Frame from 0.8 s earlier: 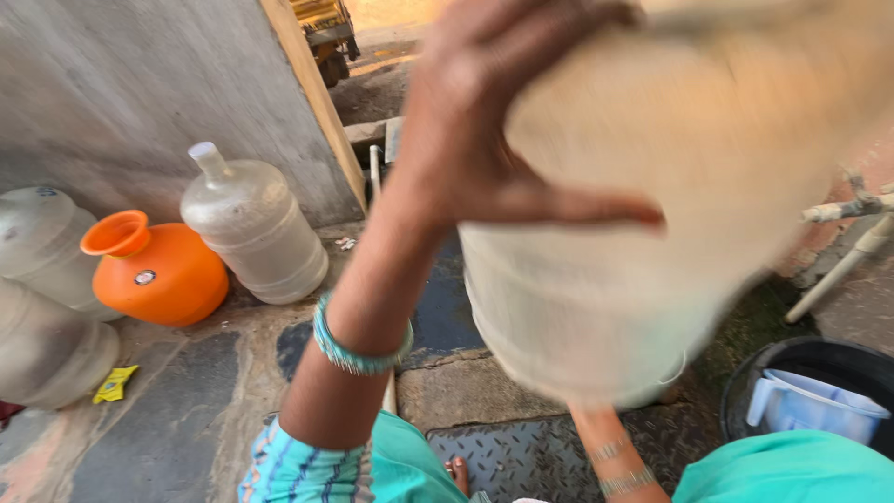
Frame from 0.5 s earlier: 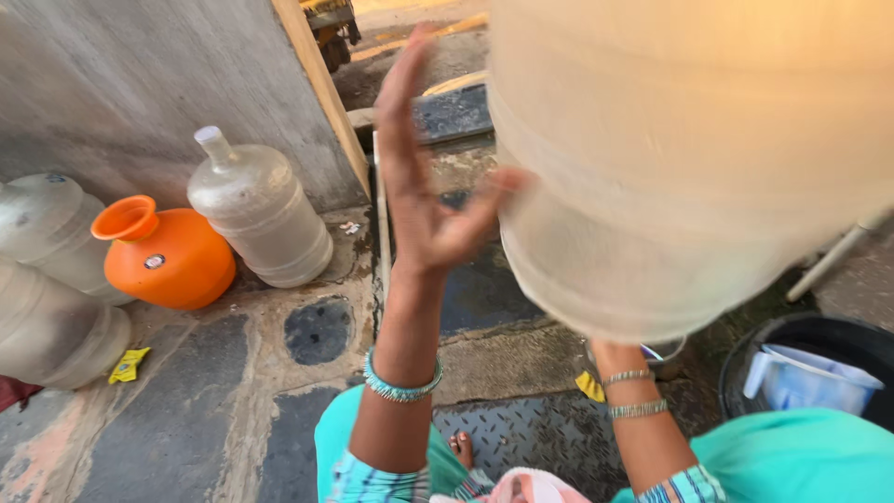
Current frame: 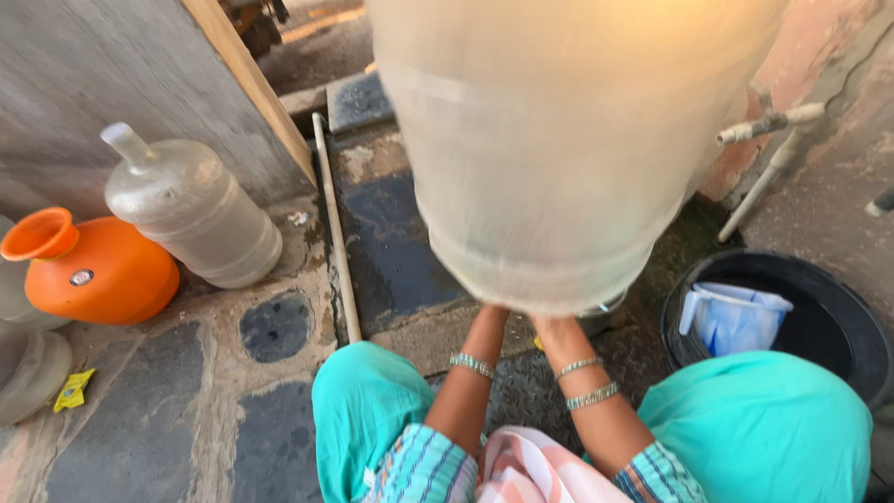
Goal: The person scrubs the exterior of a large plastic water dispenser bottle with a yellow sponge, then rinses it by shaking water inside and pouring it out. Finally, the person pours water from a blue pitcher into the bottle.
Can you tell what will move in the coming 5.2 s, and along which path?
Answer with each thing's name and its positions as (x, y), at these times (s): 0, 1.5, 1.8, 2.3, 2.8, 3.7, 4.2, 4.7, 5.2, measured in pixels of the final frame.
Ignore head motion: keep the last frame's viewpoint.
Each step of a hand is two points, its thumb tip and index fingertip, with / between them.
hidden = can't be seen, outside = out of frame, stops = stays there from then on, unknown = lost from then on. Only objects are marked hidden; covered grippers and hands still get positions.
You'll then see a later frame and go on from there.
large clear plastic water bottle: (559, 140) (640, 94) (648, 121) (628, 146) (620, 112) (620, 118) (373, 138) (461, 200) (462, 223)
left hand: (531, 242)/(515, 227) (621, 204)/(612, 188) (601, 234)/(590, 226) (603, 229)/(590, 227) (609, 187)/(586, 182) (600, 213)/(583, 212) (596, 181)/(587, 174) (437, 170)/(466, 152) (430, 188)/(470, 172)
right hand: (555, 248)/(537, 243) (616, 200)/(598, 193) (625, 218)/(607, 210) (613, 225)/(600, 218) (608, 209)/(594, 204) (606, 204)/(593, 196) (609, 231)/(596, 228) (567, 286)/(583, 272) (567, 276)/(581, 272)

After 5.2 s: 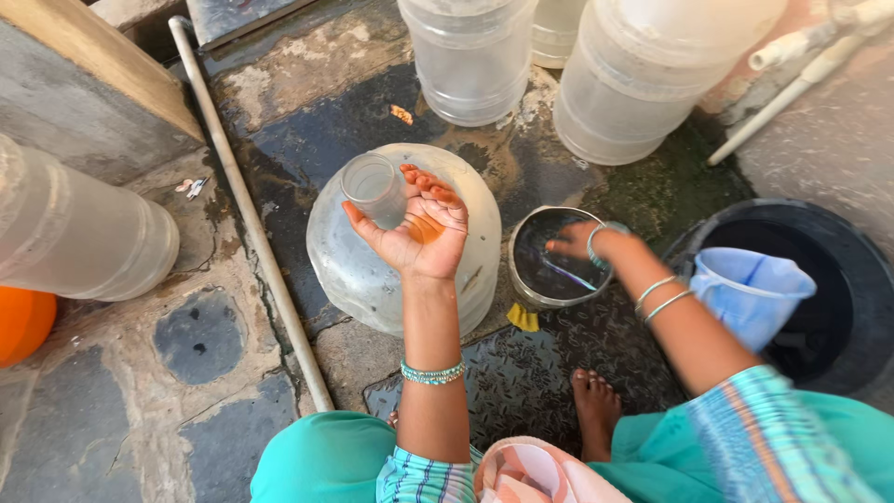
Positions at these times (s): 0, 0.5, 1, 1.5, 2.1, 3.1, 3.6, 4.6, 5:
large clear plastic water bottle: (402, 240) (434, 253) (434, 253) (418, 271) (413, 285) (417, 278) (422, 274) (446, 240) (436, 256)
blue and white plastic pitcher: (747, 295) (743, 301) (776, 279) (788, 284) (442, 259) (379, 211) (415, 169) hidden hidden
left hand: (344, 202)/(400, 169) (307, 213)/(352, 209) (282, 225)/(312, 208) (456, 234)/(370, 190) (448, 236)/(374, 191) (433, 236)/(377, 193) (390, 237)/(364, 211) (383, 295)/(376, 285) (368, 312)/(372, 314)
right hand: (546, 248)/(560, 233) (748, 309)/(747, 305) (812, 262)/(799, 274) (764, 277)/(799, 266) (504, 222)/(520, 173) (475, 192)/(491, 151) (438, 192)/(445, 175) (472, 237)/(487, 149) (384, 258)/(406, 215)

